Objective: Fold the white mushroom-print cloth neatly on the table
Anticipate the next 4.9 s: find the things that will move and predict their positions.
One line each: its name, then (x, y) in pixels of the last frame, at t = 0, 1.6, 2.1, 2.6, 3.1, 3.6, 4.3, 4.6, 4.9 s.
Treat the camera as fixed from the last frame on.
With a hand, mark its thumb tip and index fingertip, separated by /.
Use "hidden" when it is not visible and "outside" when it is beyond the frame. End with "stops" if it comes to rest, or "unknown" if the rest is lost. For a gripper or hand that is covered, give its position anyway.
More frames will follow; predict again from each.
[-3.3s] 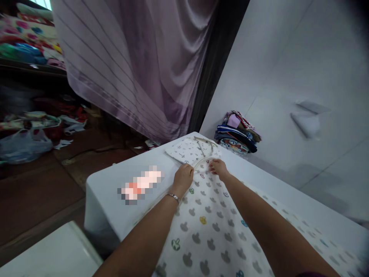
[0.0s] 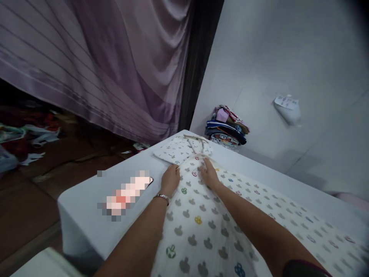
white mushroom-print cloth: (242, 219) outside (282, 257) (279, 256) (276, 255) (272, 254) (273, 244) (267, 231) (265, 227)
left hand: (178, 170)/(180, 169) (180, 168)/(176, 175) (156, 203)/(153, 202) unknown
right hand: (201, 167)/(203, 157) (243, 226)/(242, 209) (234, 244)/(230, 219) (229, 264)/(220, 232) (199, 232)/(194, 217) (166, 206)/(164, 206) (176, 227)/(170, 211) (180, 230)/(172, 212) (175, 239)/(169, 219)

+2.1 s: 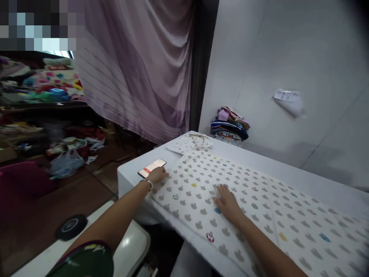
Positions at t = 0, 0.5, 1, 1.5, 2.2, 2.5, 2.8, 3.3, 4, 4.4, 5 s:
white mushroom-print cloth: (254, 212) (249, 208) (244, 205) (238, 202) (240, 196) (238, 190) (239, 190) (268, 214) (352, 264) outside outside
right hand: (216, 199)/(218, 188) (209, 205)/(208, 193) (191, 186)/(189, 181) (171, 172)/(171, 173) (177, 182)/(174, 175) (179, 183)/(175, 175) (175, 186)/(173, 179) (197, 191)/(193, 183) outside outside unknown

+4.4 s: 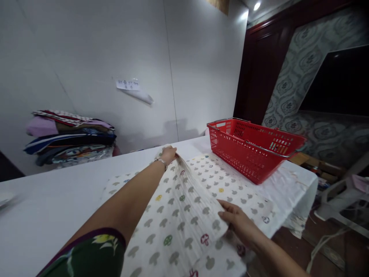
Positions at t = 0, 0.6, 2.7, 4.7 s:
white mushroom-print cloth: (190, 215) (205, 207) (200, 213) (30, 166)
left hand: (181, 147)/(179, 149) (216, 149)/(214, 150) outside unknown
right hand: (220, 216)/(211, 202) (266, 201)/(262, 193) unknown

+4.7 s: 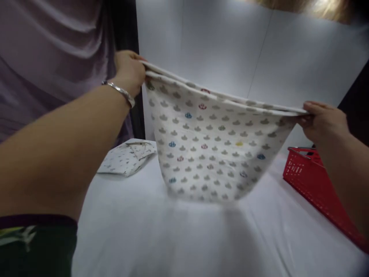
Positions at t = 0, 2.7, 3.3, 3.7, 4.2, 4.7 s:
white mushroom-print cloth: (210, 138) (183, 195) (183, 195) (184, 191) stops
left hand: (142, 71)/(144, 68) (156, 160)/(154, 160) (163, 165)/(161, 161) stops
right hand: (301, 106)/(303, 104) (206, 174)/(206, 170) (211, 169)/(212, 165) (223, 163)/(224, 162) (211, 168)/(210, 168) (221, 164)/(221, 165)

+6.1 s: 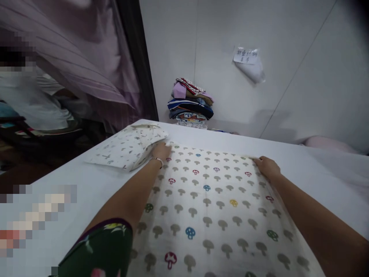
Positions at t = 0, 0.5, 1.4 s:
right hand: (254, 159)/(258, 160) (243, 165)/(243, 158) (277, 245)/(271, 218)

